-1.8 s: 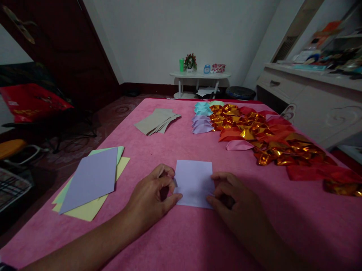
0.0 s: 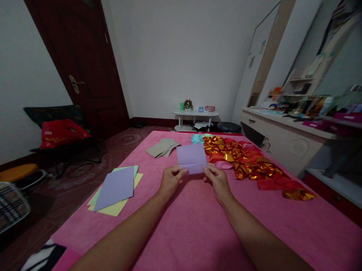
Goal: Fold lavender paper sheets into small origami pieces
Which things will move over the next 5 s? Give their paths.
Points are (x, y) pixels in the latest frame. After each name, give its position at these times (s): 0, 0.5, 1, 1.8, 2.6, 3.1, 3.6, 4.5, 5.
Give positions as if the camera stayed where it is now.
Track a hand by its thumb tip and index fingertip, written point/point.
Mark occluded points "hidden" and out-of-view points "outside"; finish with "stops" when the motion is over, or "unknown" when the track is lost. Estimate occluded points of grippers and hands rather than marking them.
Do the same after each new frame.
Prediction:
lavender paper sheet: (192, 160) (195, 161) (197, 169) (192, 164) (191, 164) (192, 164) (192, 165) (191, 172) (191, 173)
left hand: (188, 170)/(189, 172) (187, 169)/(188, 174) (185, 170)/(186, 172) (189, 172)/(186, 165) (187, 170)/(185, 172) (187, 170)/(186, 172) (186, 171)/(185, 173) (183, 177)/(186, 176) (185, 177)/(190, 171)
right hand: (204, 168)/(200, 169) (204, 169)/(203, 171) (205, 169)/(205, 170) (204, 169)/(203, 170) (204, 170)/(204, 169) (204, 169)/(206, 170) (204, 169)/(207, 172) (204, 176)/(204, 175) (204, 178)/(202, 176)

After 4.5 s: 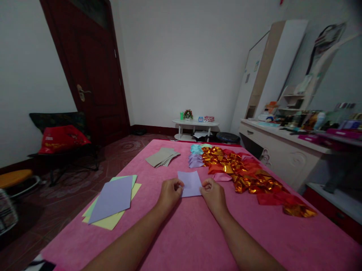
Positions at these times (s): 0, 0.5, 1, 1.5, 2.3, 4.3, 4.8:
left hand: (182, 189)/(185, 187) (184, 189)/(189, 183) (184, 197)/(188, 198) (188, 197)/(185, 191) (186, 196)/(184, 190) unknown
right hand: (203, 188)/(203, 187) (203, 190)/(201, 188) (203, 190)/(202, 187) (203, 190)/(202, 188) (186, 194)/(195, 181) (195, 187)/(196, 176) (195, 187)/(196, 177)

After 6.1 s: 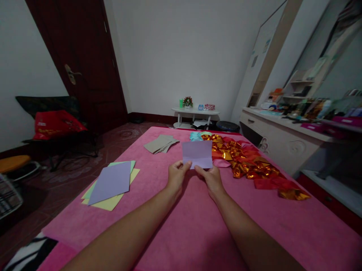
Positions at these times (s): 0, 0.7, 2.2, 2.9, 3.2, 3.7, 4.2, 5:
lavender paper sheet: (197, 155) (198, 155) (196, 162) (190, 150) (196, 153) (192, 154) (198, 154) (194, 164)
left hand: (192, 162)/(191, 163) (188, 162)/(187, 160) (190, 162)/(188, 163) (186, 160)/(179, 162) (192, 163)/(183, 165) (188, 163)/(180, 161) (185, 159)/(175, 149) (188, 160)/(189, 165)

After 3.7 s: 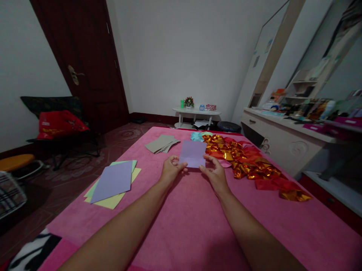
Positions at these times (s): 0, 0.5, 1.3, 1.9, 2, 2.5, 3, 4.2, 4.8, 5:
lavender paper sheet: (193, 154) (199, 154) (195, 163) (193, 167) (192, 167) (197, 167) (193, 166) (193, 167) (195, 169) (194, 171)
left hand: (189, 163)/(180, 161) (185, 159)/(176, 149) (188, 160)/(190, 165) (188, 161)/(182, 156) (186, 161)/(180, 154) (189, 163)/(191, 157) (193, 169)/(191, 159) (191, 165)/(190, 165) (192, 167)/(190, 160) (192, 167)/(190, 160)
right hand: (201, 166)/(204, 156) (204, 165)/(208, 168) (210, 161)/(208, 160) (206, 163)/(208, 155) (204, 165)/(204, 159) (209, 164)/(207, 160) (199, 169)/(201, 161) (201, 166)/(202, 165) (202, 166)/(204, 159) (202, 166)/(203, 161)

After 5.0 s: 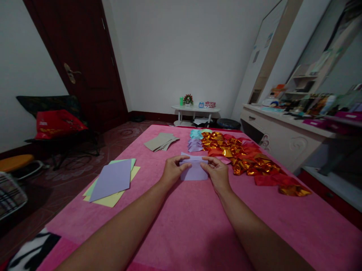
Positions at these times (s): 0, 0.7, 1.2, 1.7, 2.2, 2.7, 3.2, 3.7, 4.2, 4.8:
lavender paper sheet: (194, 168) (195, 169) (196, 172) (197, 171) (199, 172) (199, 173) (201, 171) (202, 169) (202, 171) (197, 177)
left hand: (191, 165)/(189, 158) (190, 163)/(189, 164) (193, 167)/(193, 162) (193, 166)/(192, 166) (195, 167)/(196, 168) (196, 167)/(196, 169) (194, 166)/(196, 168) (192, 163)/(192, 165) (191, 162)/(189, 166) (187, 172)/(191, 172)
right hand: (201, 163)/(203, 158) (202, 162)/(205, 156) (201, 163)/(207, 159) (205, 161)/(205, 161) (206, 161)/(206, 160) (206, 161)/(207, 160) (208, 160)/(210, 159) (212, 159)/(213, 159) (211, 159)/(213, 159) (205, 169)/(206, 170)

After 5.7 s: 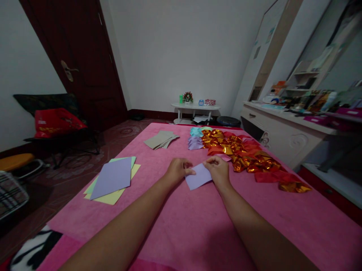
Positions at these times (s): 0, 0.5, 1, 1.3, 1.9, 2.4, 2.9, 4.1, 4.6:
lavender paper sheet: (199, 176) (195, 169) (195, 178) (194, 178) (191, 171) (191, 175) (191, 174) (193, 170) (192, 165)
left hand: (197, 173)/(193, 167) (191, 161)/(188, 164) (194, 167)/(192, 168) (193, 167)/(192, 169) (186, 159)/(186, 163) (192, 168)/(190, 166) (189, 167)/(186, 168) (187, 157)/(181, 165) (183, 152)/(176, 164)
right hand: (204, 162)/(208, 163) (203, 160)/(207, 158) (195, 168)/(195, 168) (194, 169)/(194, 171) (199, 164)/(199, 168) (199, 166)/(197, 170) (200, 165)/(199, 170) (199, 162)/(202, 170) (203, 158)/(205, 165)

